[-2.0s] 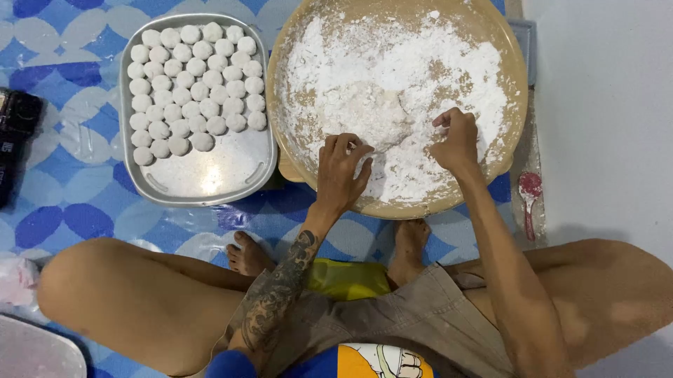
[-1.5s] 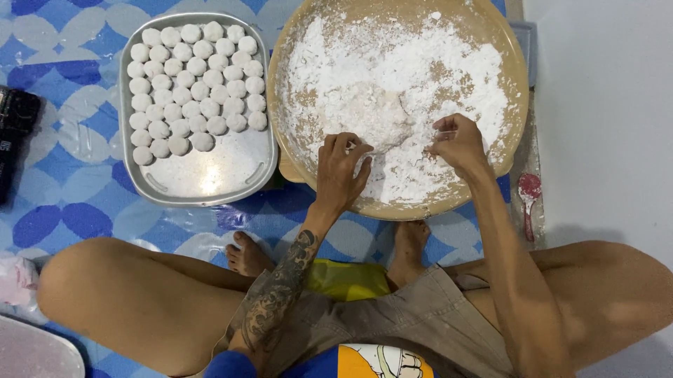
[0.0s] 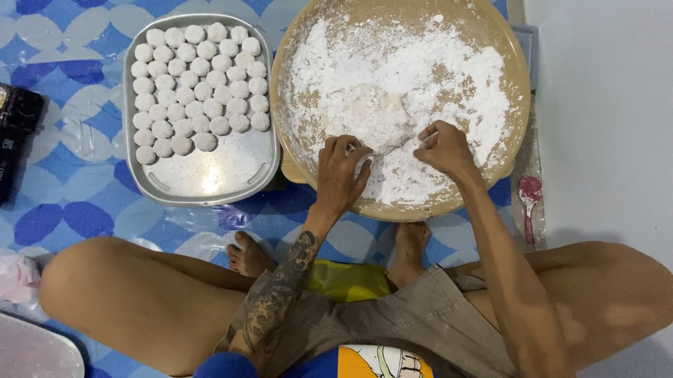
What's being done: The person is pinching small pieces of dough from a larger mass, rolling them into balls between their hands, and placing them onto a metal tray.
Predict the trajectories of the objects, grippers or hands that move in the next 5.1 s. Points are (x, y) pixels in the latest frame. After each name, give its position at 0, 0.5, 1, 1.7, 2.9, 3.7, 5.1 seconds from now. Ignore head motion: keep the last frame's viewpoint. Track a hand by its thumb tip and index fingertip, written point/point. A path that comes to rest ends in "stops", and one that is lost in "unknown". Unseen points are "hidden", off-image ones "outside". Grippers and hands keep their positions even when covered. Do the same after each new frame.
small white dough ball: (428, 141) (423, 133) (418, 125) (421, 142) (421, 145) (421, 148) (433, 152)
left hand: (366, 159)/(370, 155) (362, 155)/(367, 146) (347, 151)/(353, 135) (352, 153)/(355, 140) (352, 154)/(357, 143) (355, 157)/(363, 143) (362, 164)/(371, 145)
right hand: (420, 154)/(422, 142) (399, 164)/(394, 149) (416, 136)/(421, 119) (417, 144)/(420, 132) (414, 155)/(422, 139) (411, 155)/(424, 143) (425, 143)/(438, 132)

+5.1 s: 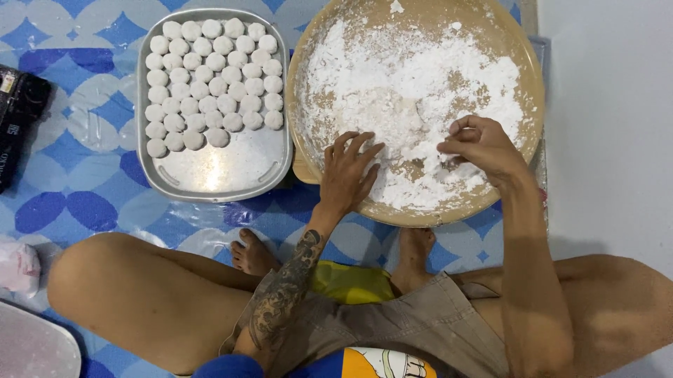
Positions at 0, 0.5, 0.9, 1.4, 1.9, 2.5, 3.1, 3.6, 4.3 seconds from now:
small white dough ball: (446, 156) (447, 158) (447, 158) hidden hidden hidden (446, 152) (450, 154) (450, 142)
left hand: (373, 165)/(383, 146) (366, 155)/(376, 139) (367, 154)/(375, 139) (365, 155)/(374, 139) (365, 156)/(372, 140) (376, 157)/(386, 130) (373, 153)/(380, 128) stops
right hand: (438, 147)/(451, 136) (435, 68)/(442, 58) (434, 82)/(444, 76) (416, 165)/(419, 147) (412, 171)/(408, 153) (426, 153)/(431, 140) (437, 152)/(440, 140) (444, 166)/(444, 146) (436, 150)/(449, 137)

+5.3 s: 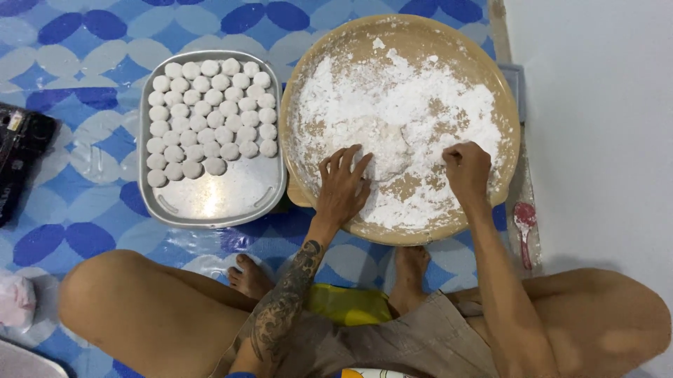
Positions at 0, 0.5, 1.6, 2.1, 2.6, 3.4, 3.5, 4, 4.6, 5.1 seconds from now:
small white dough ball: (447, 160) (446, 154) (443, 171) (438, 166) (441, 165) (439, 162) (439, 162) (435, 167) (436, 162) (442, 152)
right hand: (447, 154)/(445, 151) (435, 159)/(443, 148) (445, 181)/(439, 166) (435, 169)/(433, 158) (438, 165)/(444, 162) (435, 163)/(442, 162) (433, 165)/(443, 164) (430, 171)/(436, 164) (429, 166)/(438, 159) (440, 156)/(438, 142)

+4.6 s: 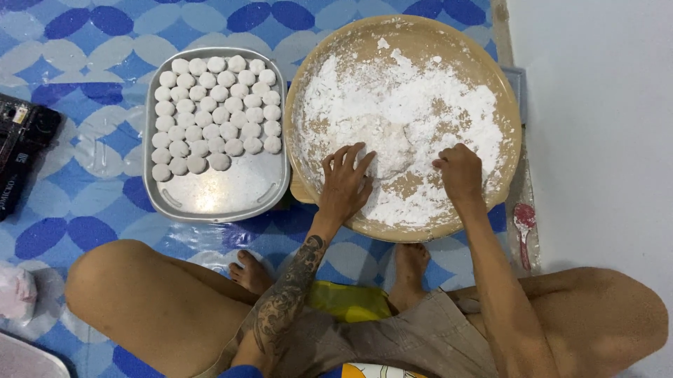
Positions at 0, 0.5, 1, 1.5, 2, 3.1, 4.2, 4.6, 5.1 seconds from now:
right hand: (432, 164)/(441, 158) (444, 155)/(441, 140) (434, 166)/(437, 159) (431, 165)/(438, 157) (435, 163)/(438, 152) (430, 165)/(436, 161) (438, 162)/(444, 161) (435, 168)/(442, 159) (434, 162)/(437, 157)

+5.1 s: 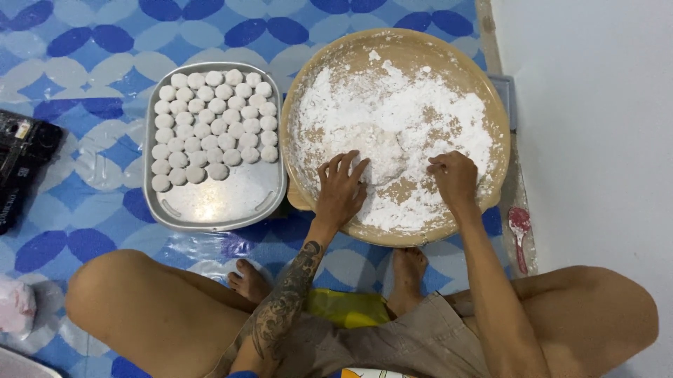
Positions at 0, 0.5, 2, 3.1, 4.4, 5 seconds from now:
small white dough ball: (432, 166) (430, 168) (432, 167) (399, 161) (359, 170) (364, 171)
left hand: (360, 185)/(367, 161) (361, 184)/(367, 162) (363, 186)/(368, 162) (389, 174)/(393, 152) (354, 175)/(354, 163) (350, 169)/(355, 162)
right hand: (429, 168)/(432, 162) (424, 172)/(430, 167) (429, 171)/(431, 165) (397, 171)/(408, 151) (358, 179)/(366, 165) (364, 175)/(374, 161)

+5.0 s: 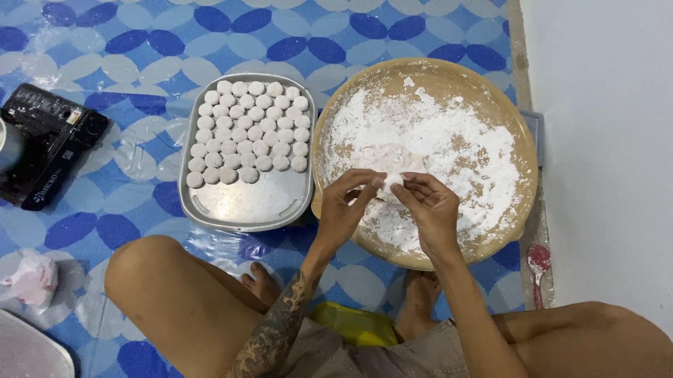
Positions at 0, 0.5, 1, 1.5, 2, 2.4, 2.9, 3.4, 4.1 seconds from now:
left hand: (380, 181)/(385, 174) (374, 193)/(376, 200) (374, 192)/(379, 191) (373, 189)/(380, 186) (391, 190)/(383, 180) (385, 188)/(385, 179) stops

